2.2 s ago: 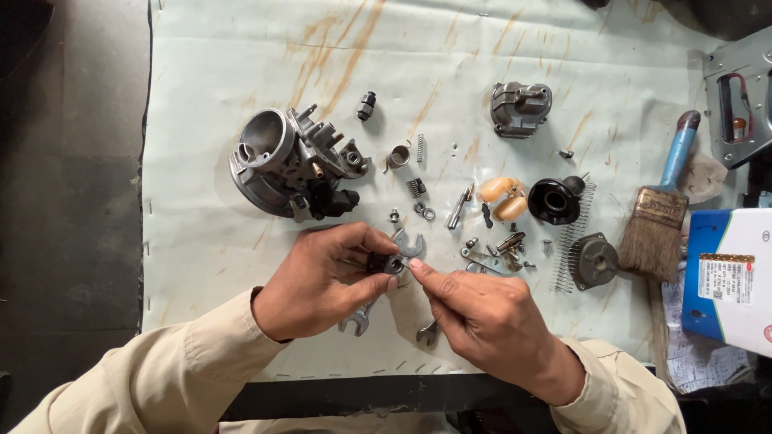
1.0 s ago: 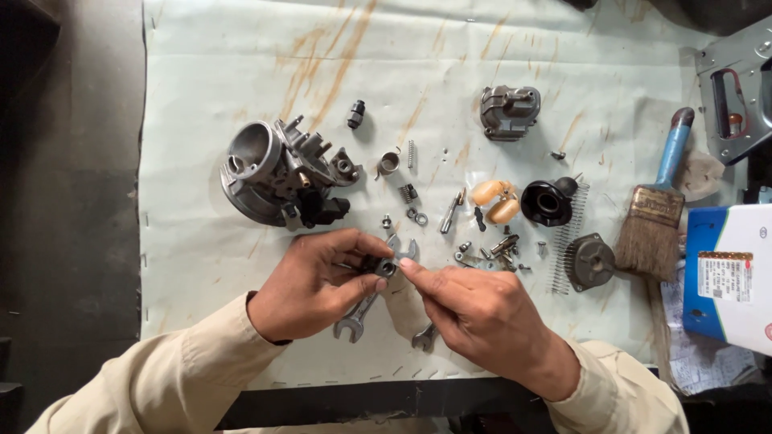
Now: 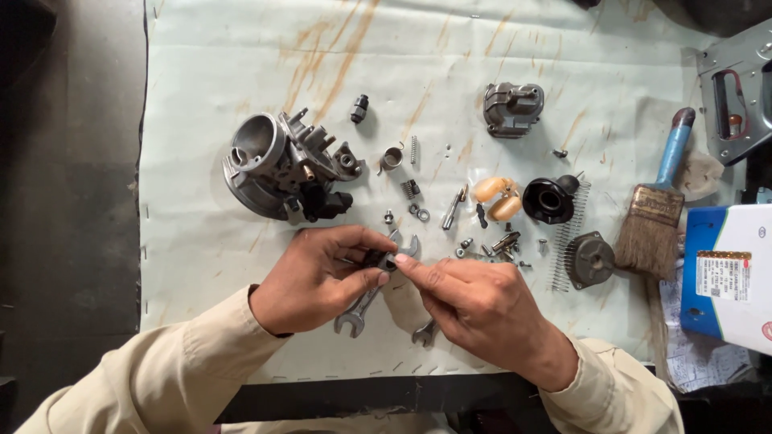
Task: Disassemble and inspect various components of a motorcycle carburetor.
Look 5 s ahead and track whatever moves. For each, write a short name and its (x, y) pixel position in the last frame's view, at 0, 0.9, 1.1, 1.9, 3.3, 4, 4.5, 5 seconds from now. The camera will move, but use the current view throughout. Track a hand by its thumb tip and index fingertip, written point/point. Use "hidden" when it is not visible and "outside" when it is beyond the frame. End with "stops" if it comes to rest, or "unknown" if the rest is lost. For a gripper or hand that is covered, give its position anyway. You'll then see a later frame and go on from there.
small grey metal valve housing: (381, 259) (380, 260) (379, 259) (378, 265) (376, 258) (375, 262) (397, 389) (387, 277)
black-handled screwdriver: hidden hidden hidden hidden hidden (437, 226) (413, 238) hidden
left hand: (382, 277)/(392, 253) (382, 278)/(392, 252) (380, 278)/(394, 252) (376, 278)/(398, 257) (374, 273)/(392, 253) (378, 291)/(389, 254) (383, 403)/(410, 394) (366, 269)/(404, 254)
right hand: (420, 290)/(395, 257) (422, 290)/(393, 259) (420, 291)/(391, 261) (429, 292)/(390, 265) (426, 290)/(392, 262) (449, 251)/(433, 220) (435, 262)/(415, 227) (412, 295)/(418, 280)

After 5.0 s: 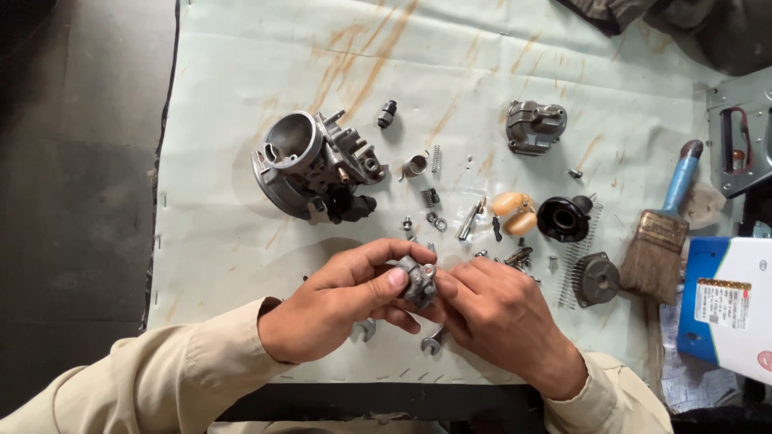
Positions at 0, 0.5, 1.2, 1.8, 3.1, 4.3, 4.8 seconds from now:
small grey metal valve housing: (416, 282) (418, 290) (406, 261) (405, 259) (446, 288) (412, 304) (395, 288)
black-handled screwdriver: hidden hidden (433, 286) (437, 303) (454, 328) stops
left hand: (398, 273)/(431, 260) (405, 274)/(430, 269) (400, 253)/(414, 242) (401, 255)/(417, 243) (394, 260)/(416, 259) (412, 327)/(423, 284) (409, 316)/(399, 273)
right hand: (433, 302)/(440, 287) (437, 299)/(445, 285) (437, 302)/(442, 288) (437, 311)/(436, 296) (483, 289)/(443, 286) (479, 225)/(480, 214) (448, 182)/(458, 173)

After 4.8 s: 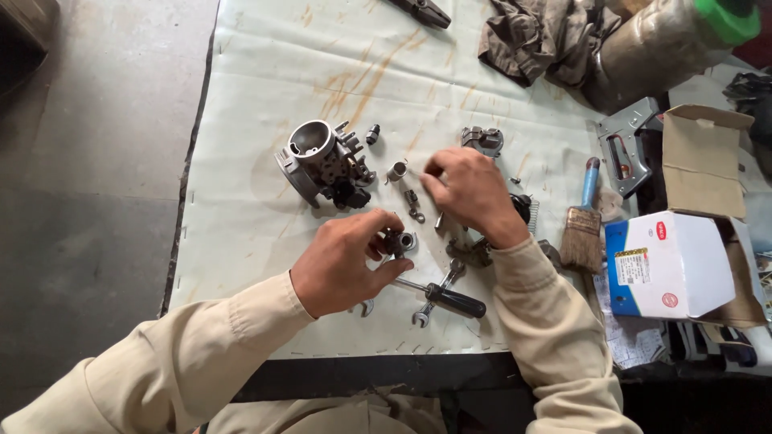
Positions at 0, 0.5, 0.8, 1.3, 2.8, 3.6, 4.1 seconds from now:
small cylindrical metal plunger: (414, 197) (418, 195) (442, 224) (444, 257) (427, 261) (418, 254) (413, 255)
left hand: (409, 266)/(399, 231) (404, 273)/(398, 242) (397, 264)/(398, 240) (415, 276)/(403, 228) (421, 286)/(409, 233) (416, 280)/(409, 237) (415, 280)/(408, 238)
right hand: (423, 176)/(429, 172) (417, 200)/(412, 185) (448, 222)/(440, 218) (458, 247)/(446, 252) (437, 268)/(445, 256) (419, 258)/(432, 241) (421, 257)/(425, 243)

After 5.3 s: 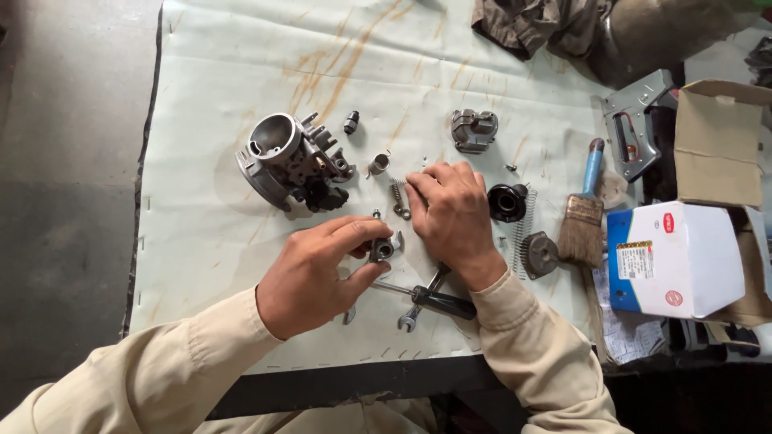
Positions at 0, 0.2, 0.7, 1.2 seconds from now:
small thin silver coil spring: (404, 184) (431, 195) (400, 250) (391, 249)
right hand: (408, 190)/(410, 179) (419, 194)/(425, 189) (402, 257)/(409, 235) (390, 256)/(394, 238)

